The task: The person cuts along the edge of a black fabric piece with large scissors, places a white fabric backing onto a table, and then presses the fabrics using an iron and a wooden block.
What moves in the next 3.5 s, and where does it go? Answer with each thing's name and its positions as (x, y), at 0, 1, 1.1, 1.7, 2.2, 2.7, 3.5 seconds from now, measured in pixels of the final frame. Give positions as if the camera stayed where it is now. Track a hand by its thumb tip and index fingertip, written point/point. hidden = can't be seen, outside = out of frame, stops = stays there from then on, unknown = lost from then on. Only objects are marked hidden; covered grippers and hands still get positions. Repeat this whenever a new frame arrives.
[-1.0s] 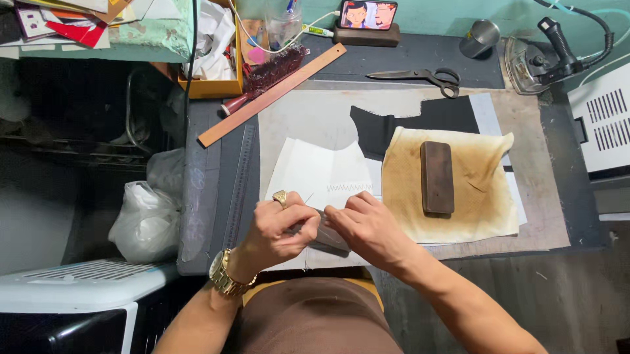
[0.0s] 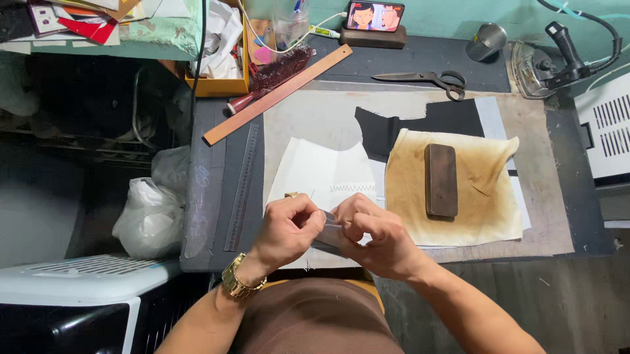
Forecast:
sewing needle with white thread: (330, 220) (333, 200) (339, 204) (279, 162) (116, 180) hidden hidden
left hand: (322, 212)/(315, 225) (339, 212)/(344, 217) (339, 211)/(345, 216) (116, 156)/(118, 158) (17, 133)/(11, 131) (82, 147)/(88, 143) (200, 191)/(195, 178)
right hand: (334, 231)/(356, 246) (350, 211)/(353, 202) (344, 213)/(344, 205) (446, 154)/(447, 155) (396, 168)/(404, 157) (326, 207)/(328, 197) (360, 205)/(363, 197)

